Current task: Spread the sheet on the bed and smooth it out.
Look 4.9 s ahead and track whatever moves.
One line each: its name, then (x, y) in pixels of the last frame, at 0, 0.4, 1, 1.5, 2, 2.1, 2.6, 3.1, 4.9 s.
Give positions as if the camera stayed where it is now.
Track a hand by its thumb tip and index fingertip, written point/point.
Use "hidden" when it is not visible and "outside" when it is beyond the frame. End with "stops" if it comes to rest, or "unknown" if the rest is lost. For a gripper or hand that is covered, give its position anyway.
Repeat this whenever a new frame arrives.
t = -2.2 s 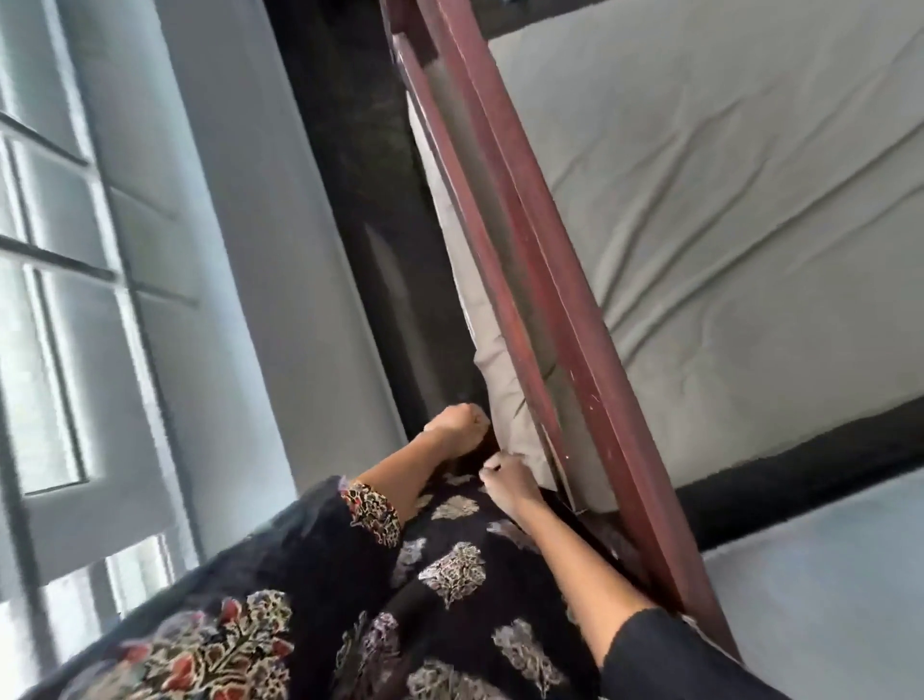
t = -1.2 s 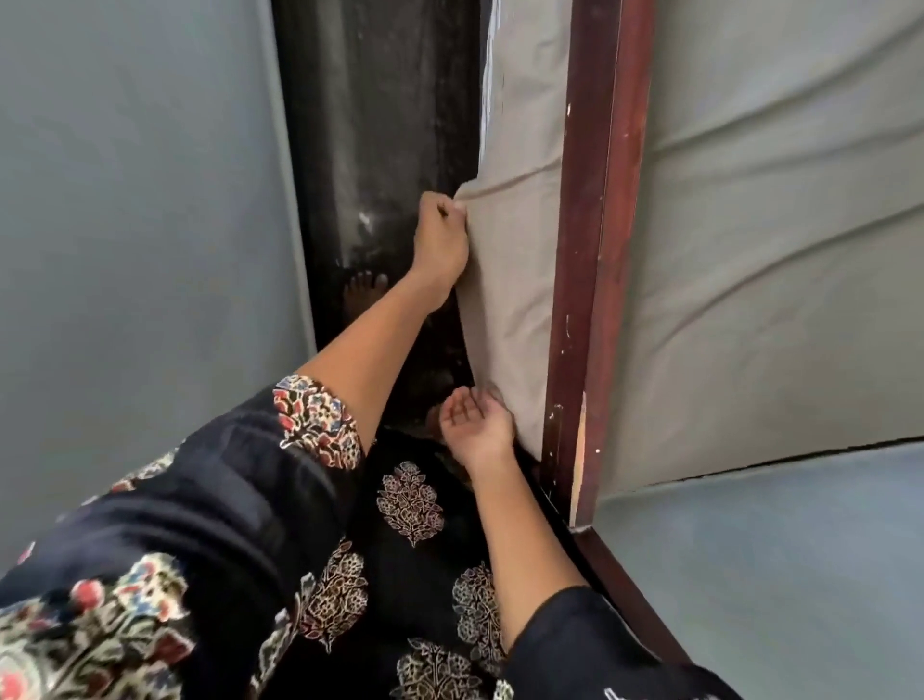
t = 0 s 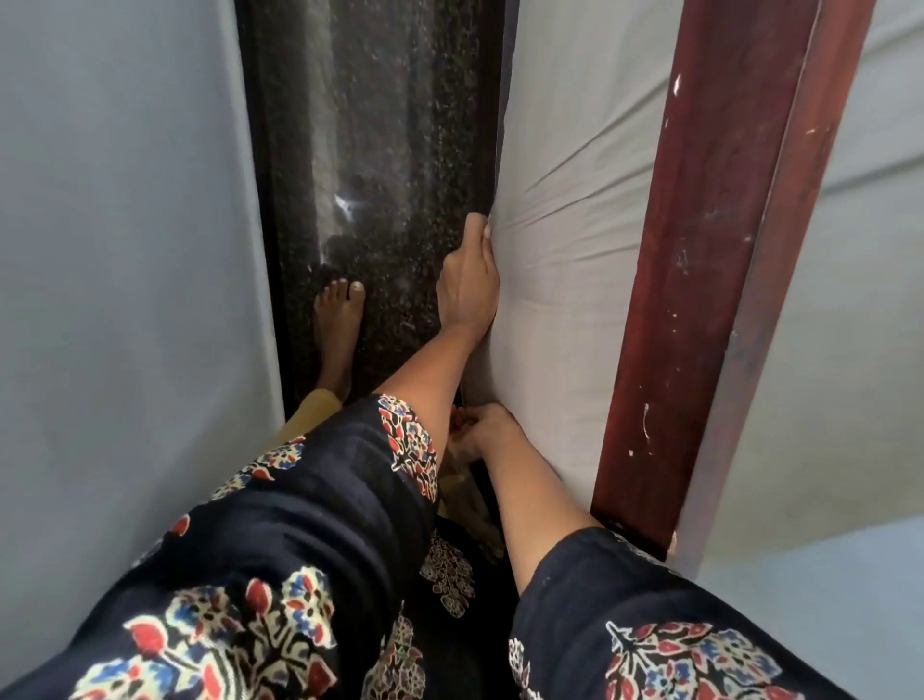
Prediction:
grey-beige bed sheet: (585, 231) (587, 218) (582, 200) outside outside outside outside outside outside
left hand: (484, 235)/(482, 243) (468, 232)/(464, 243) (444, 229)/(440, 237) (429, 124)/(456, 132) outside outside outside outside outside
right hand: (461, 415)/(454, 412) (460, 408)/(444, 389) (443, 390)/(429, 392) (459, 251)/(447, 265) (408, 177)/(396, 192) (404, 165)/(388, 183) (442, 96)/(413, 89) outside unknown

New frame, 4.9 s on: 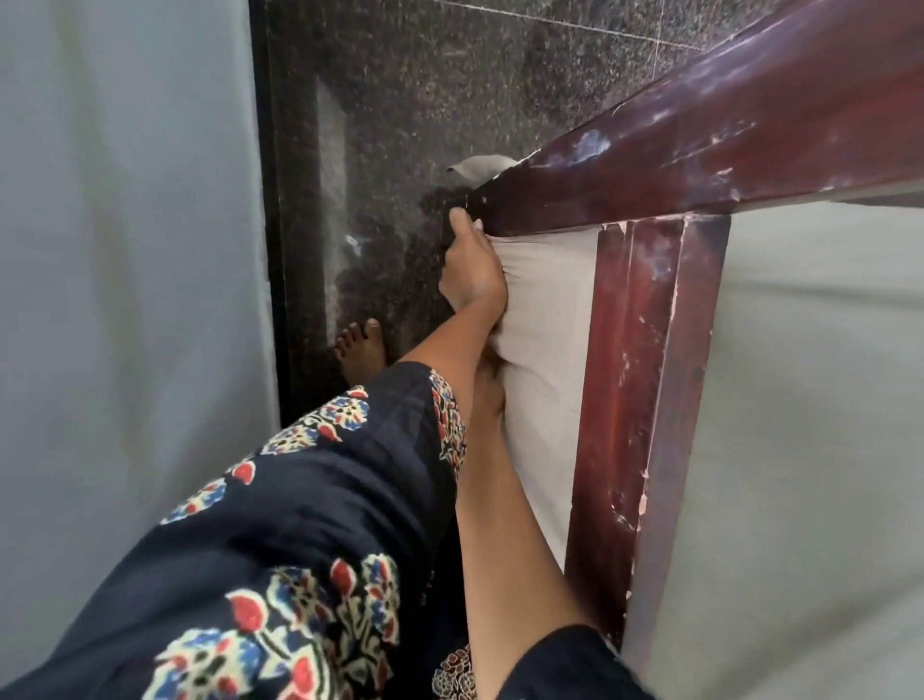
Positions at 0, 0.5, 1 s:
grey-beige bed sheet: (801, 462) (807, 479) (803, 482)
left hand: (473, 222)/(463, 232) (417, 268)/(435, 236) (477, 239)/(486, 243)

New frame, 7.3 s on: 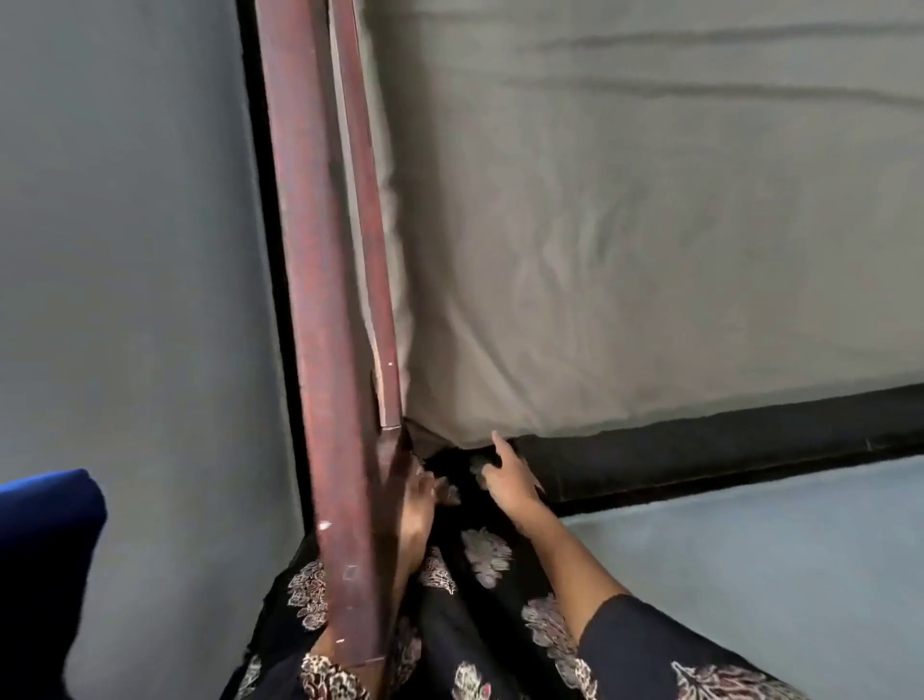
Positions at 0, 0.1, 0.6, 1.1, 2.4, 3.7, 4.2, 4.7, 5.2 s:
grey-beige bed sheet: (664, 202) (664, 202) (570, 198) (562, 253) (656, 233) (860, 196) (901, 188) outside outside
left hand: (436, 460)/(429, 449) (429, 461)/(418, 449) (424, 448)/(435, 437) (416, 439)/(422, 425) (552, 433)/(562, 436) outside outside outside outside
right hand: (490, 464)/(494, 430) (508, 457)/(511, 430) (544, 436)/(538, 435) (566, 441)/(559, 446) (785, 392)/(744, 401) outside outside outside outside

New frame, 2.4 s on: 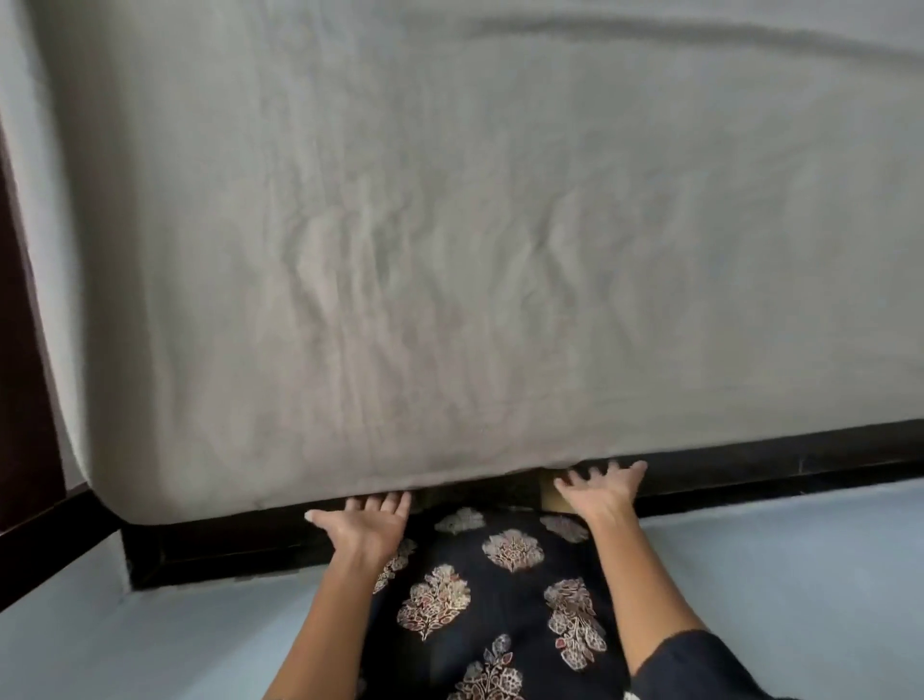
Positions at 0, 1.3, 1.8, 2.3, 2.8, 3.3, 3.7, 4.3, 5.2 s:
grey-beige bed sheet: (505, 231) (790, 185) (842, 177) outside outside outside outside outside outside
left hand: (313, 508)/(356, 498) (874, 327)/(862, 283) outside outside outside outside outside outside outside
right hand: (637, 457)/(600, 455) (861, 374)/(884, 344) outside outside outside outside outside outside outside

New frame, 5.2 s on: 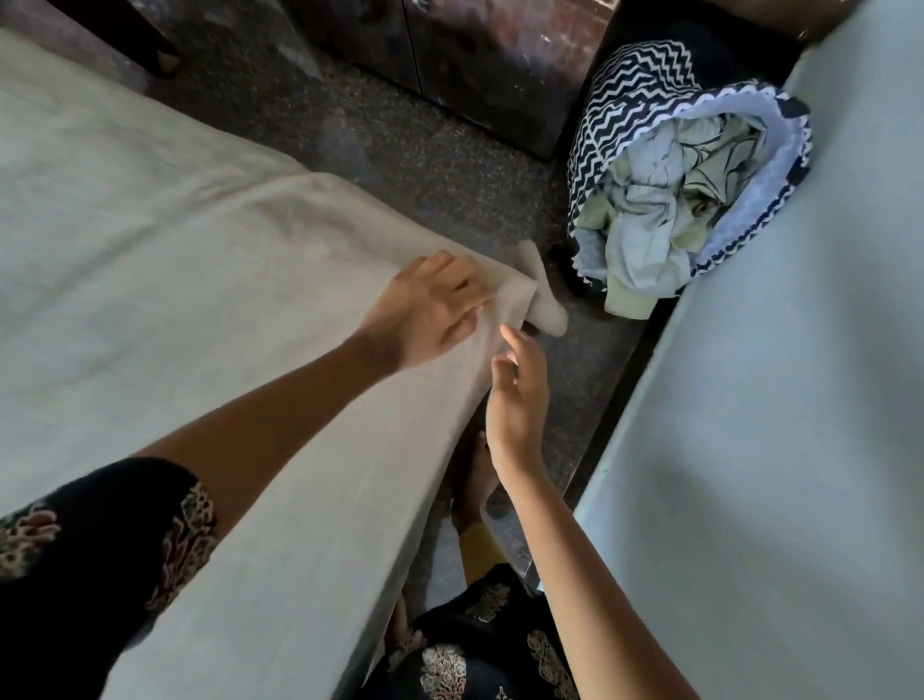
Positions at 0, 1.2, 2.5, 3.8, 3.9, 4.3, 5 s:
grey-beige bed sheet: (202, 332) (160, 347) (206, 339) (286, 395) (285, 404) stops
left hand: (477, 305)/(479, 296) (462, 295)/(473, 281) (457, 313)/(469, 293) (473, 282)/(491, 273) (471, 281)/(491, 276) (456, 282)/(470, 282) (453, 284)/(468, 284)
right hand: (499, 357)/(498, 327) (465, 299)/(474, 288) (501, 330)/(493, 305) (499, 323)/(484, 300) (499, 323)/(488, 306) (494, 311)/(471, 320) (505, 311)/(494, 319)

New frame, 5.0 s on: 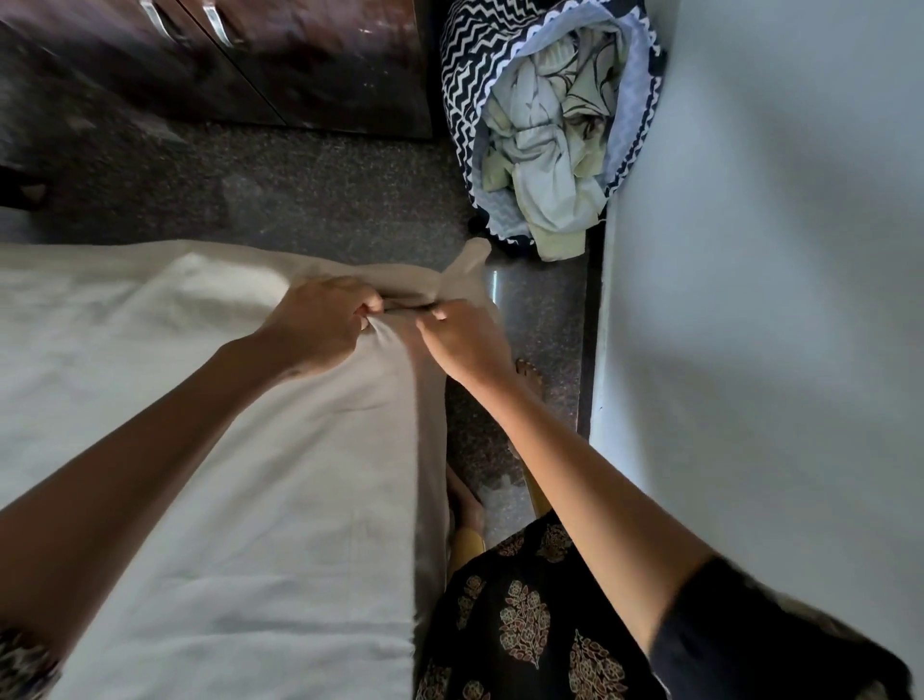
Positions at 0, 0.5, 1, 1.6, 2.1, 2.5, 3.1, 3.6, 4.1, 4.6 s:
grey-beige bed sheet: (245, 483) (238, 492) (232, 496) (222, 508) (156, 407) (145, 417) (163, 415) (207, 414) (223, 421) (232, 410)
left hand: (360, 308)/(377, 300) (370, 303)/(386, 296) (370, 307)/(404, 253) (378, 320)/(389, 295) (391, 325)/(410, 290) (359, 322)/(384, 302) (361, 314)/(383, 299) (395, 326)/(413, 305) (405, 334)/(408, 311) (408, 336)/(409, 310)
right hand: (421, 312)/(418, 322) (405, 303)/(398, 313) (438, 330)/(428, 319) (374, 338)/(392, 309) (376, 352)/(376, 320) (392, 318)/(387, 319) (454, 320)/(444, 310) (437, 315)/(421, 315) (464, 328)/(459, 335) (480, 307)/(497, 309)

